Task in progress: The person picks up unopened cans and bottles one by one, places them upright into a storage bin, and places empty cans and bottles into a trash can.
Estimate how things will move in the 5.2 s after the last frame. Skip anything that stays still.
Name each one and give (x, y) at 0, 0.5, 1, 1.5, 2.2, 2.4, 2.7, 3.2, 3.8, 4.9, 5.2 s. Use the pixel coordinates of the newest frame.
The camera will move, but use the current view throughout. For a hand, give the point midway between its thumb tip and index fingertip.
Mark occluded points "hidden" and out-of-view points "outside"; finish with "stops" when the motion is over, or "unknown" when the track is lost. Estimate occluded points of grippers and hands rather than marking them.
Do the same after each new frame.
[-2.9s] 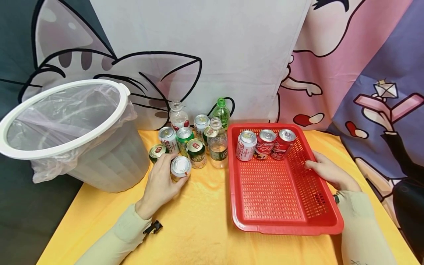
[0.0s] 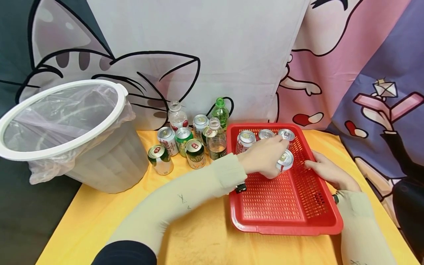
left hand: (284, 158) (293, 162) (293, 159) (295, 155) (290, 150) (286, 154) (275, 158) (246, 159) (194, 155) (160, 149) (157, 151)

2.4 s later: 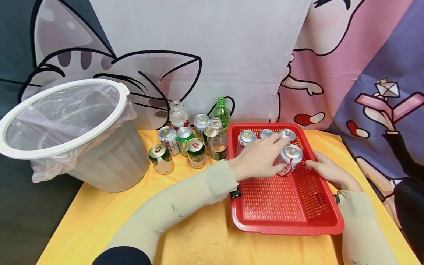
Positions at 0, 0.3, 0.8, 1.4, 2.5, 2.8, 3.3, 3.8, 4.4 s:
dark green and cream can: (162, 159) (162, 159) (162, 159) (162, 159) (162, 156) (163, 157) (163, 157) (167, 157) (172, 157)
left hand: (287, 154) (277, 158) (247, 159) (195, 154) (161, 148) (159, 150) (159, 152) (166, 156) (172, 155)

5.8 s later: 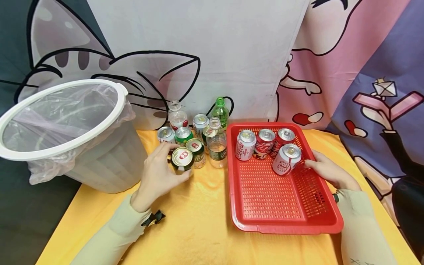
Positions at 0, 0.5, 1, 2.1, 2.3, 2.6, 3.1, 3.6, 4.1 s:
dark green and cream can: (182, 160) (207, 160) (240, 158) (267, 158) (271, 157) (272, 160) (271, 162) (268, 163) (266, 160)
left hand: (185, 160) (210, 160) (243, 158) (267, 156) (270, 155) (275, 158) (275, 161) (275, 161) (272, 159)

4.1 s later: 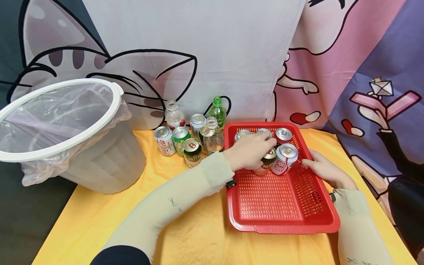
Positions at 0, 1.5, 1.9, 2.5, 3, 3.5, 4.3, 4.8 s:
left hand: (270, 158) (203, 155) (189, 149) (190, 150) (191, 150) (192, 152) (195, 155) (197, 157)

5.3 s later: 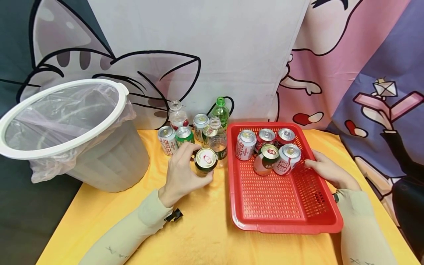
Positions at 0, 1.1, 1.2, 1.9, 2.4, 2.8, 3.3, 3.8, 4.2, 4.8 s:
dark green and cream can: (205, 161) (247, 160) (249, 160) (250, 159) (250, 159) (251, 159) (251, 157) (252, 157) (251, 158) (248, 160)
left hand: (207, 160) (249, 159) stops

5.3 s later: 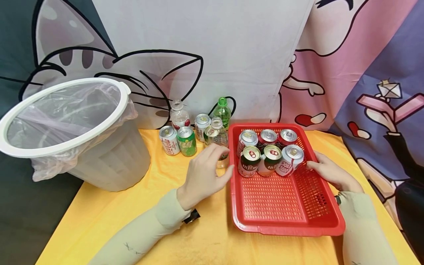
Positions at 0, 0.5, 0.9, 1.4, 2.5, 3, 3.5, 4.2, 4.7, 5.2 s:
clear plastic bottle with dark green label: (218, 141) (218, 141) (218, 141) (218, 141) (218, 142) (211, 137) (190, 125) (124, 95) (63, 83) (49, 95)
left hand: (230, 159) (197, 145) (192, 141) (209, 135) (218, 135) (208, 128) (183, 116) (105, 89) (41, 80) (31, 85)

